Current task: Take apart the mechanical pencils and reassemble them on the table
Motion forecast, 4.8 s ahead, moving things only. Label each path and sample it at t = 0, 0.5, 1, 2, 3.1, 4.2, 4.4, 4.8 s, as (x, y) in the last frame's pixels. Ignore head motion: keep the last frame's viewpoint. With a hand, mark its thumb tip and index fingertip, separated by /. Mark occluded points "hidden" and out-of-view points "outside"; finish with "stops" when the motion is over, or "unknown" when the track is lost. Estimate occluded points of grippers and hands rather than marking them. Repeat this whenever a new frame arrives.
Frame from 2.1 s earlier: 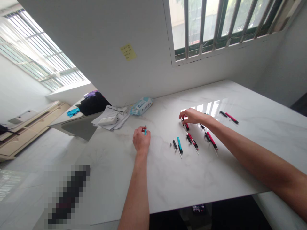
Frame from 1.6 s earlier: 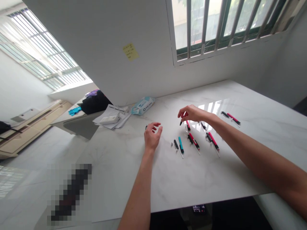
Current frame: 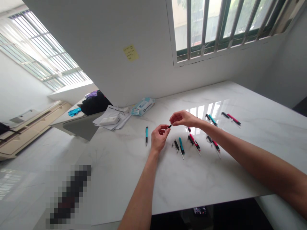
red pencil barrel: (189, 129) (189, 129) (189, 129) hidden (174, 122) (168, 126) stops
black pencil grip section: (169, 127) (168, 127) (168, 128) (165, 124) (164, 125) (164, 124) (166, 125) (166, 125)
right hand: (173, 126)/(171, 122) (171, 124)/(171, 125) (172, 127)/(172, 126) (168, 125)/(173, 132) (177, 131)/(167, 117) (185, 124)/(183, 125) (183, 120)/(180, 121) (182, 123)/(177, 125)

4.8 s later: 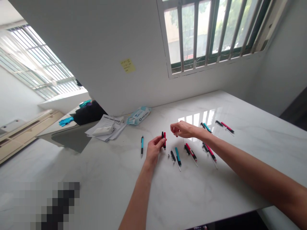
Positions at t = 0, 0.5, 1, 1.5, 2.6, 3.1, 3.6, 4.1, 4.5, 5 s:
thin white refill tube: hidden hidden hidden hidden (182, 140) (176, 131) (168, 119) (164, 127) (163, 126) (167, 128)
right hand: (179, 133)/(174, 135) (167, 137)/(167, 136) (166, 136)/(166, 136) (166, 129)/(165, 128) (184, 138)/(182, 138) (175, 127)/(172, 128) (168, 122)/(165, 125) (170, 129)/(166, 130) (182, 132)/(180, 134) (175, 123)/(174, 123)

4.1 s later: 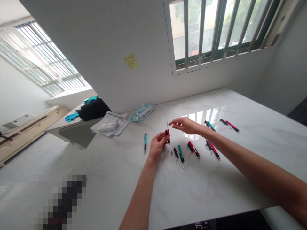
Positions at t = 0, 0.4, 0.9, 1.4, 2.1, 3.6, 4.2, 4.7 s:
black pencil grip section: (166, 133) (164, 132) (167, 133) (169, 133) (171, 135) (178, 116) (181, 118) (175, 128)
thin white refill tube: (167, 124) (166, 123) (171, 124) (175, 125) (176, 130) (175, 127) (175, 128) hidden
small silver cone tip: hidden hidden hidden hidden hidden (176, 111) (184, 114) hidden
right hand: (173, 126)/(169, 127) (185, 129)/(183, 131) (179, 121)/(177, 120) (180, 120)/(178, 119) (179, 128)/(176, 128) (177, 119)/(178, 116) (179, 122)/(178, 117) (175, 131)/(174, 128)

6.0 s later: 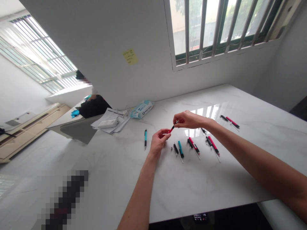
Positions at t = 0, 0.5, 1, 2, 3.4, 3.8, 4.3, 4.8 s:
red pencil barrel: (169, 132) (168, 132) (169, 135) (168, 133) (150, 134) (148, 134) (151, 138) (151, 138)
black pencil grip section: (176, 149) (176, 149) (176, 149) (176, 149) (176, 149) (175, 147) (169, 133) (161, 133)
left hand: (172, 134)/(171, 131) (172, 134)/(171, 131) (173, 134)/(171, 131) (169, 131)/(165, 129) (148, 135)/(147, 132) (147, 136)/(148, 132) (156, 129)/(153, 127) (164, 135)/(161, 133)
right hand: (176, 127)/(174, 126) (175, 128)/(173, 125) (175, 129)/(173, 125) (176, 128)/(177, 128) (176, 145)/(171, 139) (178, 155)/(168, 145) (172, 137)/(164, 131) (169, 141)/(164, 132)

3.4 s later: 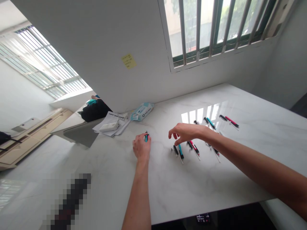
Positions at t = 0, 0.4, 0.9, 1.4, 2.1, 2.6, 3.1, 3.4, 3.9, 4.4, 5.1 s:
red pencil barrel: (148, 136) (146, 137) (148, 143) stops
black pencil grip section: (176, 149) (175, 148) (169, 135) (161, 134) (161, 139) (161, 140) (162, 141) (163, 141) (159, 140) stops
teal pencil barrel: (181, 151) (181, 151) (181, 151) (181, 151) (181, 151) (181, 151) (181, 151) (181, 151) (181, 151) (181, 151) (173, 143)
small silver cone tip: (172, 149) (172, 149) (172, 149) (172, 149) (165, 136) (164, 138) (165, 140) (166, 140) (163, 139) (162, 137) hidden
left hand: (148, 137)/(147, 134) (147, 138)/(148, 134) (155, 131)/(153, 129) (164, 136)/(161, 135) (163, 141)/(162, 138) (164, 141)/(163, 139) (165, 142)/(163, 139) (166, 142)/(165, 139) (161, 140)/(158, 137) (157, 137)/(156, 136) (164, 140)/(164, 137)
right hand: (175, 146)/(171, 140) (178, 156)/(167, 146) (172, 139)/(163, 132) (169, 142)/(164, 134) (167, 136)/(165, 135) (165, 138)/(165, 138) (166, 138)/(168, 141) (166, 139)/(167, 140) (163, 136)/(166, 142) (174, 151)/(168, 136) (175, 149)/(167, 137)

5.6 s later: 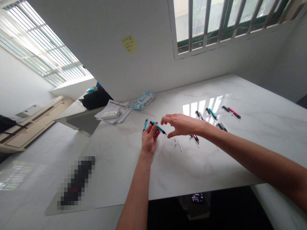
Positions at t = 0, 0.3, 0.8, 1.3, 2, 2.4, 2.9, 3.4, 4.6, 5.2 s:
black pencil grip section: (153, 124) (153, 123) (152, 124) (164, 128) (165, 129) (164, 127) (162, 127) (161, 126) (163, 128) (159, 127)
teal pencil barrel: (160, 128) (160, 128) (160, 129) (166, 134) (167, 135) (166, 134) (165, 133) (164, 133) (165, 133) (163, 131)
thin white refill tube: (179, 144) (179, 144) (179, 144) (179, 144) (179, 144) (179, 144) (180, 145) hidden (165, 111) (160, 117)
left hand: (157, 125)/(156, 123) (157, 125)/(156, 123) (158, 125)/(159, 124) (168, 131)/(168, 128) (170, 132)/(170, 132) (169, 131)/(168, 129) (167, 130)/(167, 128) (166, 129)/(166, 127) (168, 131)/(167, 129) (164, 129)/(164, 127)
right hand: (169, 138)/(162, 127) (176, 151)/(170, 144) (174, 137)/(172, 140) (169, 123)/(169, 120) (169, 128)/(168, 128) (173, 126)/(169, 126) (182, 141)/(178, 143) (179, 140)/(177, 142) (163, 121)/(164, 124) (167, 133)/(164, 129)

